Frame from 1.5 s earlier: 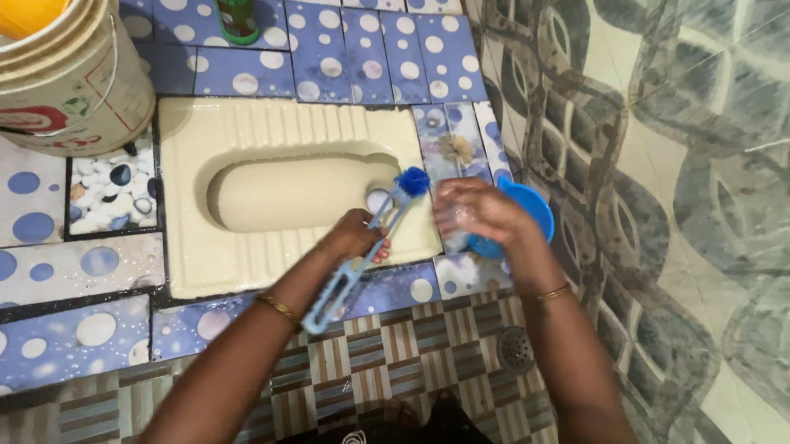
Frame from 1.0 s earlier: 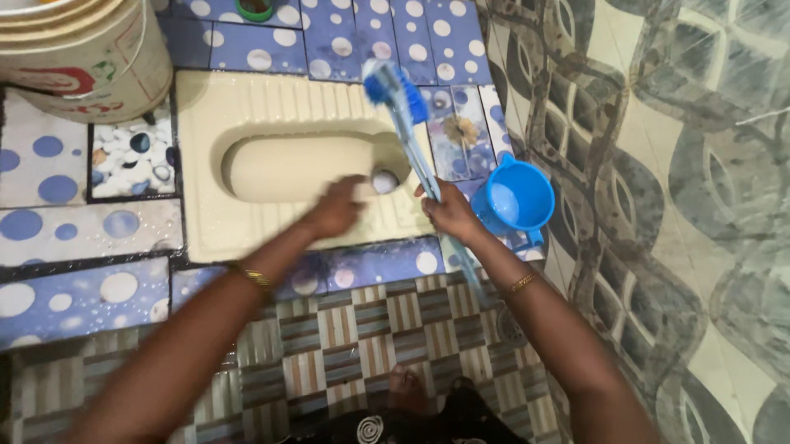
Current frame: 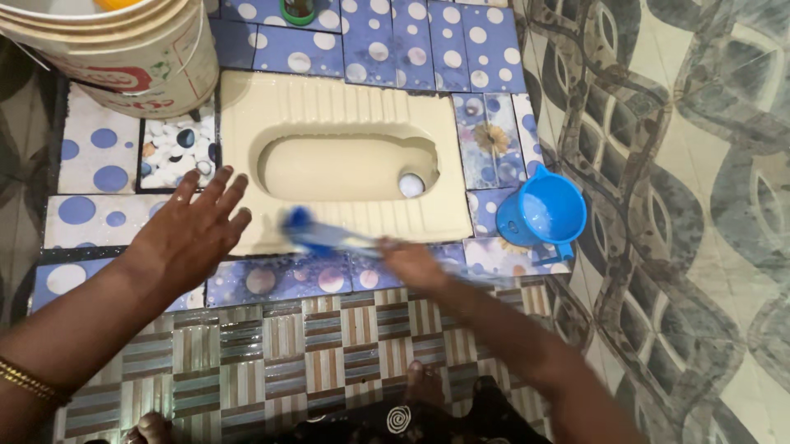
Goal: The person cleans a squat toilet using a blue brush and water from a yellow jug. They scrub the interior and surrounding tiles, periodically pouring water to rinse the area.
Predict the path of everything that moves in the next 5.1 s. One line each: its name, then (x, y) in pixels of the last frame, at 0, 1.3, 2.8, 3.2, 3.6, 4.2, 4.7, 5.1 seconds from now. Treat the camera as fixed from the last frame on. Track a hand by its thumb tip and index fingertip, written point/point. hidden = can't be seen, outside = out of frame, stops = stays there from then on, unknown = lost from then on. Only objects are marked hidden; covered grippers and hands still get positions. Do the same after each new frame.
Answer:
blue long-handled toilet brush: (380, 249) (294, 289) (350, 249) (207, 269) (355, 252) (320, 240) (199, 260) (367, 257)
left hand: (211, 236)/(246, 208) (300, 259)/(304, 275) (357, 246)/(351, 238) (238, 269)/(241, 247) (363, 251)/(359, 241) (321, 239)/(327, 217) (217, 259)/(225, 247) (365, 260)/(366, 253)
right hand: (383, 249)/(383, 248) (282, 290)/(290, 273) (415, 155)/(418, 148) (429, 158)/(432, 152) (426, 162)/(430, 157) (413, 155)/(415, 150) (418, 155)/(421, 151) (406, 158)/(409, 154)

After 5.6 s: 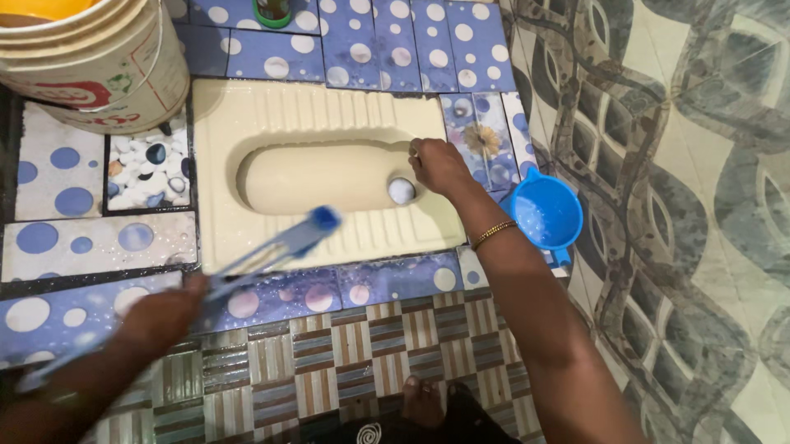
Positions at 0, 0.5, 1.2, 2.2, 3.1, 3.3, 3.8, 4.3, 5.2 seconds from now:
blue long-handled toilet brush: (200, 290) (254, 281) (358, 264) (298, 266) (114, 294) (159, 247) (110, 289) (115, 353) (244, 308)
left hand: (198, 301)/(205, 286) (255, 285)/(255, 274) (350, 263)/(345, 248) (297, 284)/(287, 266) (104, 331)/(99, 311) (152, 267)/(141, 257) (104, 316)/(93, 303) (105, 357)/(106, 357) (236, 316)/(240, 300)

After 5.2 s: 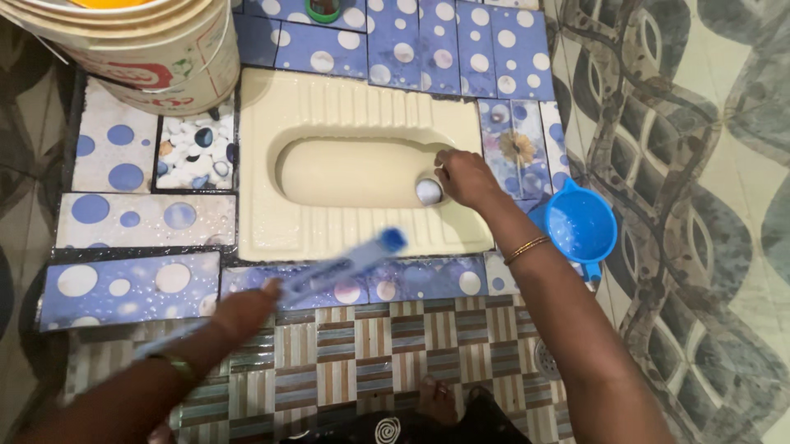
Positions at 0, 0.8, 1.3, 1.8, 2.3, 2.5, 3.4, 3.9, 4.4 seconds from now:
blue long-handled toilet brush: (272, 296) (301, 269) (359, 266) (393, 272) (455, 263) (387, 247) (345, 145) (365, 229) (406, 171)
left hand: (264, 303)/(268, 288) (311, 269)/(326, 281) (342, 266)/(353, 284) (154, 211)/(142, 174) (178, 58)/outside (184, 29)/outside (183, 35)/(155, 21) (190, 36)/(165, 30) (183, 35)/(169, 23)
right hand: (438, 173)/(439, 166) (344, 262)/(352, 240) (368, 302)/(366, 263) (432, 292)/(395, 268) (476, 275)/(450, 245) (404, 254)/(402, 240) (357, 161)/(362, 153) (379, 243)/(377, 225) (407, 180)/(414, 171)

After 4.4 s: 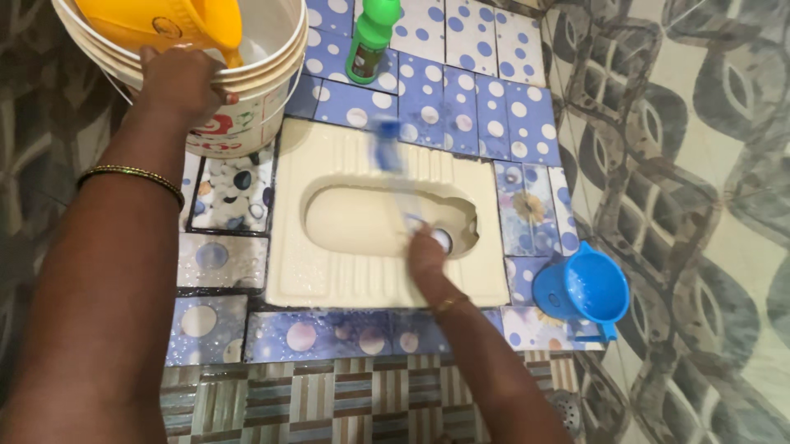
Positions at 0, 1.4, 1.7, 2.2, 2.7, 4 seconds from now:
blue long-handled toilet brush: (416, 226) (363, 234) (463, 249) (397, 242) (395, 249) (433, 249)
left hand: (233, 97)/(220, 85) (235, 99)/(214, 77) (235, 99)/(214, 83) (227, 98)/(202, 85) (233, 97)/(211, 78) (234, 98)/(211, 80)
right hand: (417, 235)/(423, 225) (373, 259)/(384, 223) (452, 264)/(479, 246) (403, 262)/(417, 233) (394, 269)/(416, 245) (441, 268)/(453, 246)

